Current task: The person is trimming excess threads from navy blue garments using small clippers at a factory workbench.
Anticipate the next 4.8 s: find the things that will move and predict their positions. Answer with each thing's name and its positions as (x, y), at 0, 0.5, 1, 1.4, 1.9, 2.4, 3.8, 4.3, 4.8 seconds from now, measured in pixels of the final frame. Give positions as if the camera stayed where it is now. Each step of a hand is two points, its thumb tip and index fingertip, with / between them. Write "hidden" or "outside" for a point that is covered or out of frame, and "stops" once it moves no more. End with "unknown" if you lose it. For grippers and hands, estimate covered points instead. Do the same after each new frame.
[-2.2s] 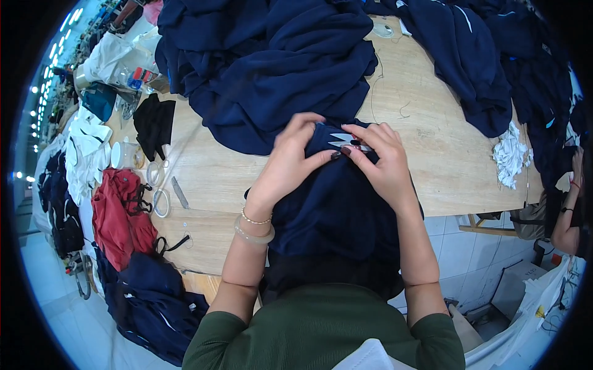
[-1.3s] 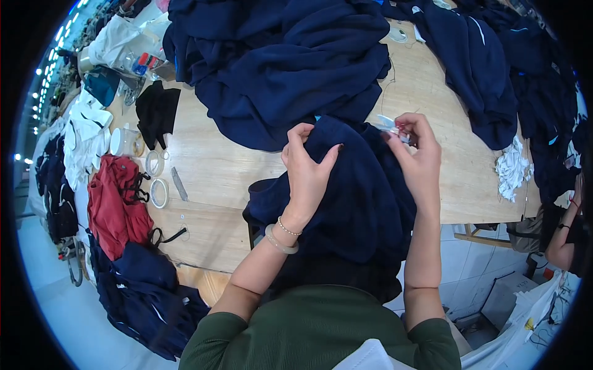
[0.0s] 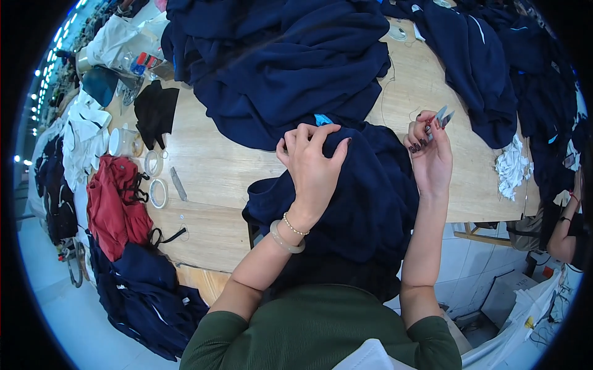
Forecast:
navy blue garment: (341, 199) (344, 201) (341, 203) (337, 199) (332, 200) (333, 199) (336, 195) (338, 204) (338, 211)
red-handled thread clippers: (437, 124) (366, 125) (364, 121) (395, 129) (360, 137) (361, 136) (409, 122) (420, 126) (391, 167)
left hand: (341, 142)/(335, 128) (345, 151)/(336, 135) (339, 136)/(339, 129) (325, 122)/(325, 120) (325, 121)/(327, 121) (326, 121)/(328, 121) (299, 128)/(302, 127) (330, 167)/(333, 152) (344, 171)/(346, 168)
right hand: (438, 122)/(420, 119) (358, 138)/(355, 132) (351, 130)/(354, 128) (387, 132)/(393, 124) (358, 142)/(363, 132) (359, 141)/(364, 132) (390, 121)/(389, 122) (393, 132)/(394, 141) (375, 161)/(374, 147)

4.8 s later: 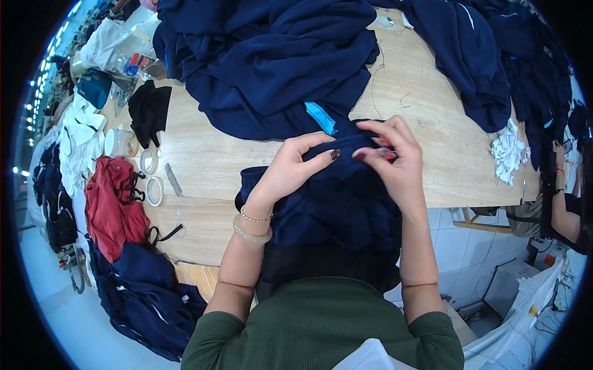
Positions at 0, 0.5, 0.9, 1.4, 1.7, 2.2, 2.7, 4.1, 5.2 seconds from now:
navy blue garment: (332, 196) (334, 190) (331, 191) (331, 188) (330, 190) (330, 189) (330, 191) (328, 192) (331, 184)
red-handled thread clippers: (384, 149) (451, 123) (381, 148) (409, 129) (370, 160) (368, 156) (365, 142) (355, 130) (378, 107)
left hand: (336, 156)/(338, 153) (333, 157)/(332, 158) (337, 154)/(337, 158) (335, 145)/(329, 154) (335, 140)/(325, 147) (329, 141)/(326, 149) (336, 147)/(337, 141) (317, 121)/(320, 124) (313, 110)/(318, 113)
right hand: (367, 144)/(364, 129) (432, 109)/(428, 117) (366, 134)/(366, 128) (395, 139)/(398, 138) (364, 166)/(368, 172) (360, 161)/(366, 169) (361, 147)/(362, 156) (356, 138)/(360, 124) (361, 122)/(367, 106)

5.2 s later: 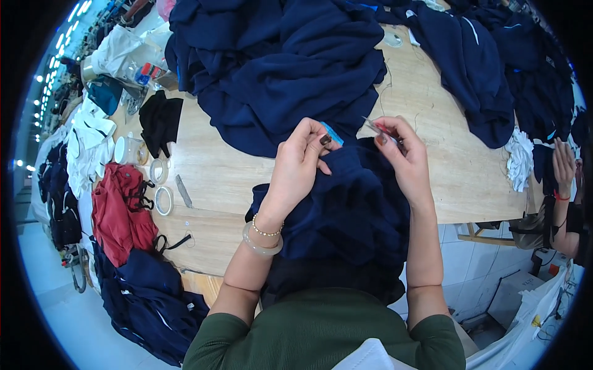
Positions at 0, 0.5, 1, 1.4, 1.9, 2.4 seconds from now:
navy blue garment: (337, 205) (334, 216) (341, 208) (342, 212) (344, 208) (345, 225)
red-handled thread clippers: (384, 132) (357, 151) (387, 103) (414, 100) (399, 149) (433, 174)
left hand: (322, 134)/(326, 137) (318, 137)/(320, 138) (332, 138)/(333, 140) (331, 140)/(334, 142) (305, 122)/(318, 119) (282, 195)/(290, 184)
right hand: (367, 147)/(373, 131) (357, 150)/(356, 144) (369, 103)/(366, 110) (397, 99)/(393, 104) (385, 164)/(384, 161) (426, 198)/(406, 186)

